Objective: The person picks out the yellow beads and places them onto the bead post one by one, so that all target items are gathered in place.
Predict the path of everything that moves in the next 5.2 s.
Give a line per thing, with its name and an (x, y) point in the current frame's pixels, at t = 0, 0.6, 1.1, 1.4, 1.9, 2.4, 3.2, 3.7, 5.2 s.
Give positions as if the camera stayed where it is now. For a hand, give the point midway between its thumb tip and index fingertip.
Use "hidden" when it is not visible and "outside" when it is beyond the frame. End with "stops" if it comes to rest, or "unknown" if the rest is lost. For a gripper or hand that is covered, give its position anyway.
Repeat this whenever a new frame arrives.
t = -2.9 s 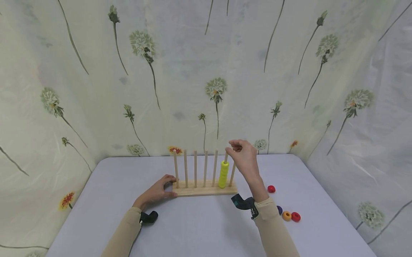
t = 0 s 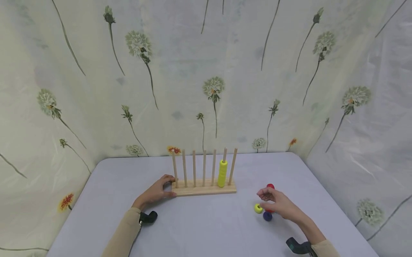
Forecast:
yellow bead: (258, 208) (258, 208) (258, 208) (258, 208) (259, 202) (259, 196) (250, 185) (246, 177) (236, 158)
right hand: (265, 196) (264, 202) (262, 204) (262, 204) (264, 199) (263, 193) (255, 183) (252, 175) (242, 157)

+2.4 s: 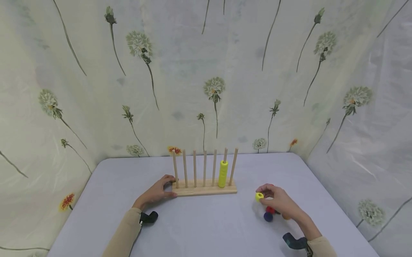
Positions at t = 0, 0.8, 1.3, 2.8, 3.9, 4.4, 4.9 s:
yellow bead: (259, 196) (251, 186) (247, 177) (237, 158) (228, 147) (227, 145) (224, 158)
right hand: (264, 193) (256, 184) (252, 176) (242, 157) (234, 145) stops

